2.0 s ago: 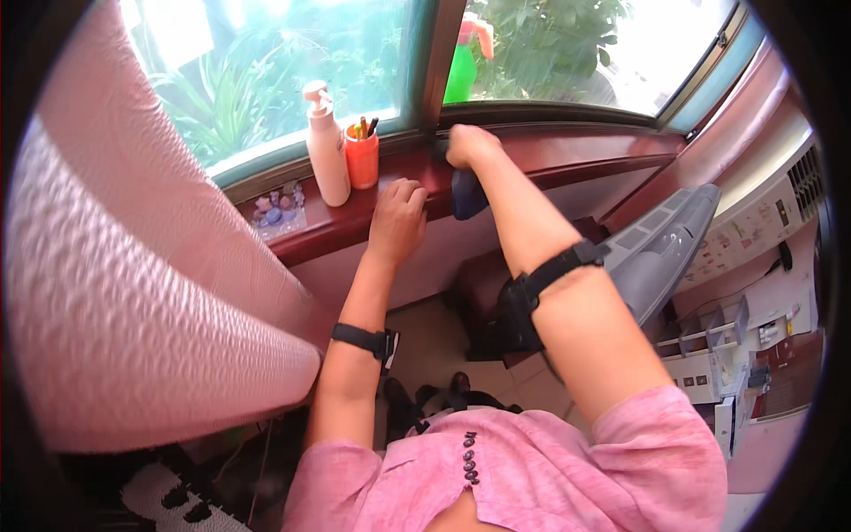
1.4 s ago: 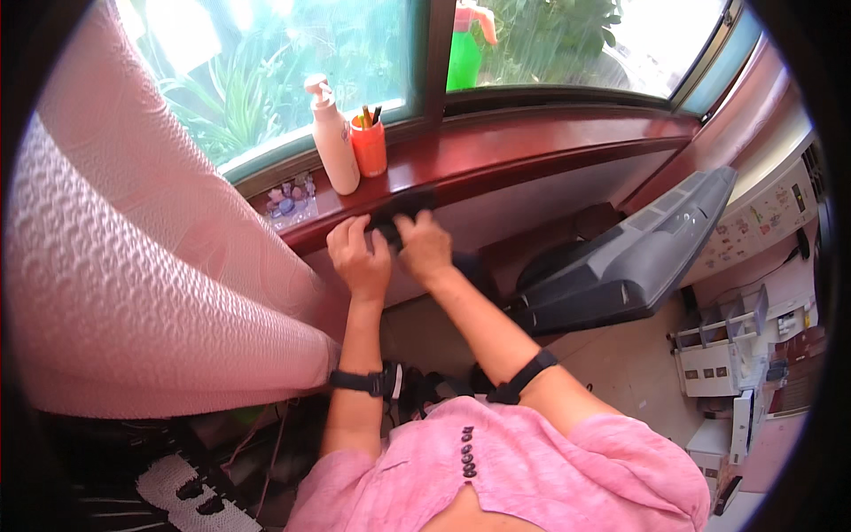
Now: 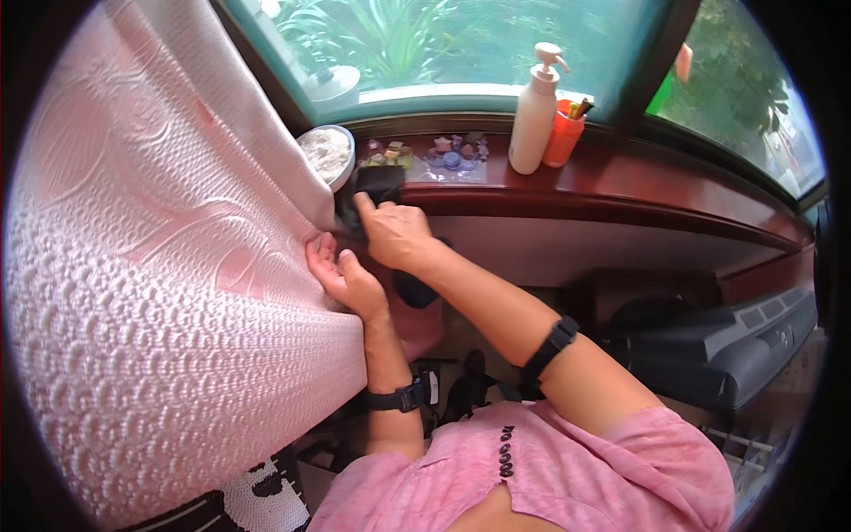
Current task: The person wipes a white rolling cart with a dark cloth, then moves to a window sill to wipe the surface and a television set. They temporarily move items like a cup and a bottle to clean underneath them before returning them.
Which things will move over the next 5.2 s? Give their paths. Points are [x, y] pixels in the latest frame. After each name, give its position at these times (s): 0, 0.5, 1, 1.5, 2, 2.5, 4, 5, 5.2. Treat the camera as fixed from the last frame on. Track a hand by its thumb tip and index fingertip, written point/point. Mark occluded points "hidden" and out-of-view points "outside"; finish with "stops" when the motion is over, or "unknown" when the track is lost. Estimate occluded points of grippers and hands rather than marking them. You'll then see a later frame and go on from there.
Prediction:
dark grey and blue cloth: [376, 193] [481, 191] [620, 202] [619, 213] [690, 234] [745, 230] [757, 321] [775, 319] [735, 256]
pink textured curtain: [179, 293] [187, 255] [252, 167] [252, 167] [252, 167] [252, 167] [252, 167] hidden hidden
left hand: [345, 253]/[311, 239] [354, 246]/[322, 232] [585, 231]/[595, 212] [606, 229]/[620, 207] [678, 232]/[688, 226] [730, 245]/[733, 235] [753, 321]/[759, 315] [773, 304]/[778, 305] [766, 282]/[769, 286]
right hand: [373, 238]/[368, 200] [479, 238]/[472, 193] [587, 230]/[605, 201] [542, 349]/[557, 306] [544, 325]/[550, 297] [559, 340]/[560, 321] [737, 427]/[740, 414] [785, 324]/[800, 315] [777, 332]/[789, 324]

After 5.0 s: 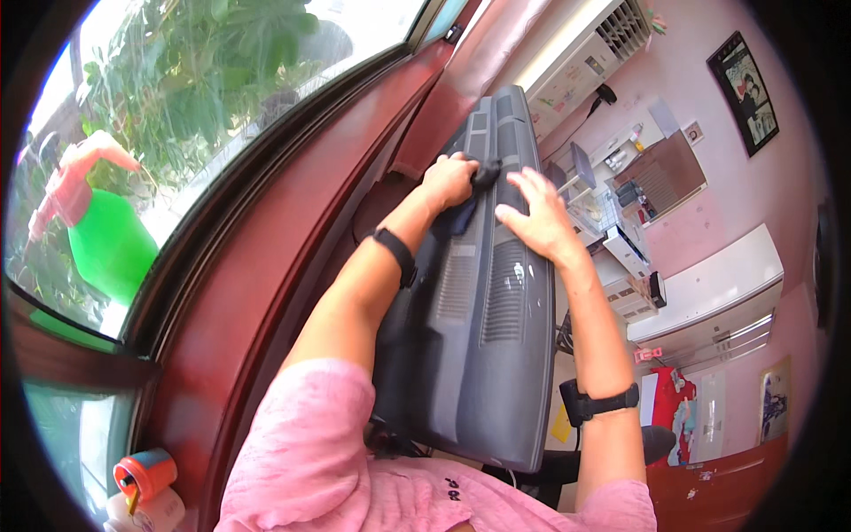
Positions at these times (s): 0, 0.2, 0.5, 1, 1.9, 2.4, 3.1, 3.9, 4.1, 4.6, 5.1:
dark grey and blue cloth: [479, 184] [375, 190] [470, 177] [526, 122] [479, 199] [521, 224] [484, 271] [449, 184] [388, 266] [465, 422] [537, 372]
left hand: [462, 178]/[469, 168] [433, 168]/[441, 163] [453, 188]/[458, 178] [510, 123]/[513, 117] [465, 205]/[483, 191] [476, 233]/[503, 224] [437, 277]/[466, 268] [446, 214]/[444, 195] [394, 281]/[387, 269] [426, 445]/[457, 440] [494, 396]/[520, 383]
right hand: [503, 213]/[513, 174] [499, 221]/[505, 189] [505, 222]/[509, 194] [508, 227]/[511, 200] [518, 216]/[516, 193] [552, 199]/[561, 171] [544, 197]/[553, 169] [536, 198]/[537, 175] [530, 197]/[530, 179] [517, 193]/[516, 175] [502, 185]/[500, 167]

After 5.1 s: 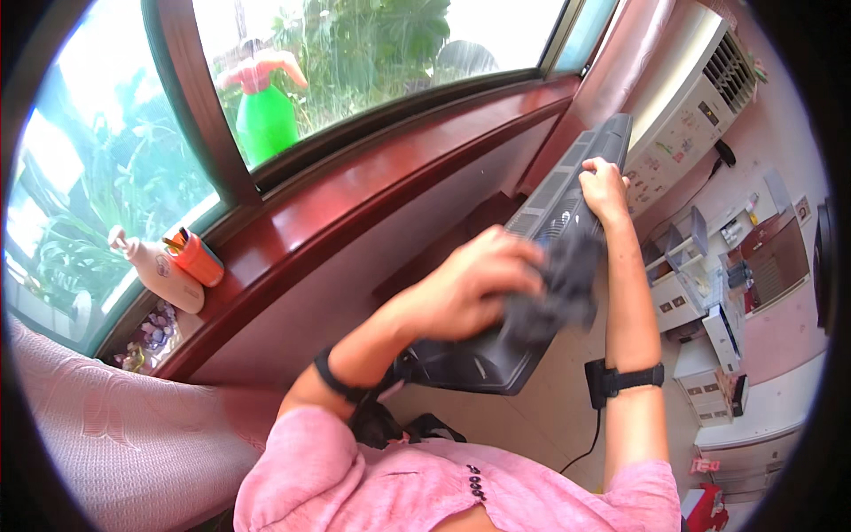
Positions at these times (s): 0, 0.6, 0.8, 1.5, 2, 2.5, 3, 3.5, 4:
dark grey and blue cloth: [556, 290] [386, 152] [432, 140] [439, 80] [435, 106] [417, 115] [300, 160] [401, 133] [368, 135]
left hand: [508, 302]/[535, 292] [395, 195]/[388, 175] [438, 163]/[427, 145] [424, 85]/[428, 77] [456, 106]/[452, 106] [402, 131]/[403, 129] [283, 188]/[282, 180] [392, 131]/[389, 131] [350, 153]/[350, 147]
right hand: [584, 175]/[586, 163] [583, 175]/[588, 164] [585, 178]/[590, 167] [587, 181]/[591, 170] [591, 189]/[595, 177] [587, 183]/[591, 172] [576, 173]/[579, 163] [582, 177]/[583, 165] [527, 151]/[524, 133]

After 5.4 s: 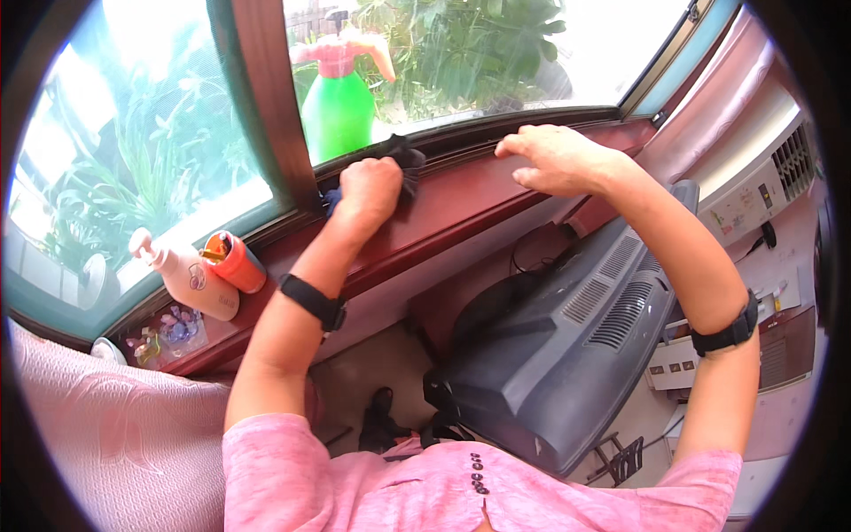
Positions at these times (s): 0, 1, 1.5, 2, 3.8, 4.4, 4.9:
dark grey and blue cloth: [399, 166] [395, 175] [512, 149] [396, 173] [668, 339] [719, 195] [629, 86]
left hand: [381, 181]/[381, 177] [378, 184]/[377, 182] [502, 149]/[498, 150] [366, 184]/[368, 180] [639, 249]/[632, 201] [689, 230]/[678, 173] [629, 166]/[586, 122]
right hand: [522, 175]/[506, 153] [558, 170]/[540, 145] [590, 195]/[575, 172] [501, 161]/[479, 138] [684, 340]/[682, 341] [742, 165]/[734, 158] [646, 72]/[631, 57]

